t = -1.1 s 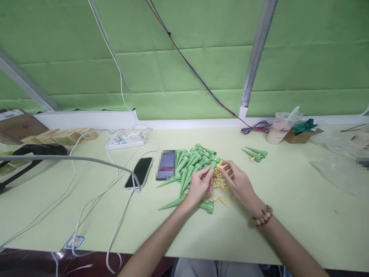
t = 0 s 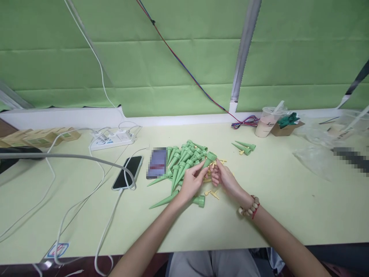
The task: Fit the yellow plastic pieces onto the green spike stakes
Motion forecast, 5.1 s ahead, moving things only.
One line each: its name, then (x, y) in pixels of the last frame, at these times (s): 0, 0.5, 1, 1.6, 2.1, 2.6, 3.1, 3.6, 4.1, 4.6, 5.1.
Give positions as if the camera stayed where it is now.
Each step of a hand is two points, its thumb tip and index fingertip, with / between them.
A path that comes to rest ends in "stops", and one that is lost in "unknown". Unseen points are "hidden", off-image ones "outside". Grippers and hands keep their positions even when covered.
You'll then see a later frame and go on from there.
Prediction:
green spike stake: (206, 164) (202, 166) (195, 161) (191, 162) (194, 160) (197, 164) (200, 165) (196, 159) (199, 163) stops
small yellow plastic piece: (214, 164) (212, 162) (207, 162) hidden hidden hidden hidden hidden hidden hidden hidden
small yellow plastic piece: hidden hidden hidden hidden (206, 174) (209, 162) (209, 164) hidden hidden hidden hidden
left hand: (209, 168)/(209, 161) (208, 166)/(210, 171) (200, 162)/(203, 168) (197, 160)/(192, 157) (198, 159)/(195, 155) (204, 163)/(201, 163) (207, 165)/(204, 162) (200, 160)/(201, 160) (202, 163)/(198, 156) (201, 162)/(200, 159) (201, 161)/(200, 159)
right hand: (216, 158)/(212, 173) (209, 164)/(210, 171) (209, 166)/(208, 165) (206, 178)/(205, 179) (207, 174)/(206, 175) (209, 166)/(208, 163) (211, 164)/(209, 169) (212, 171)/(209, 173) (209, 173)/(207, 174) (207, 177)/(205, 175) (207, 172)/(209, 171)

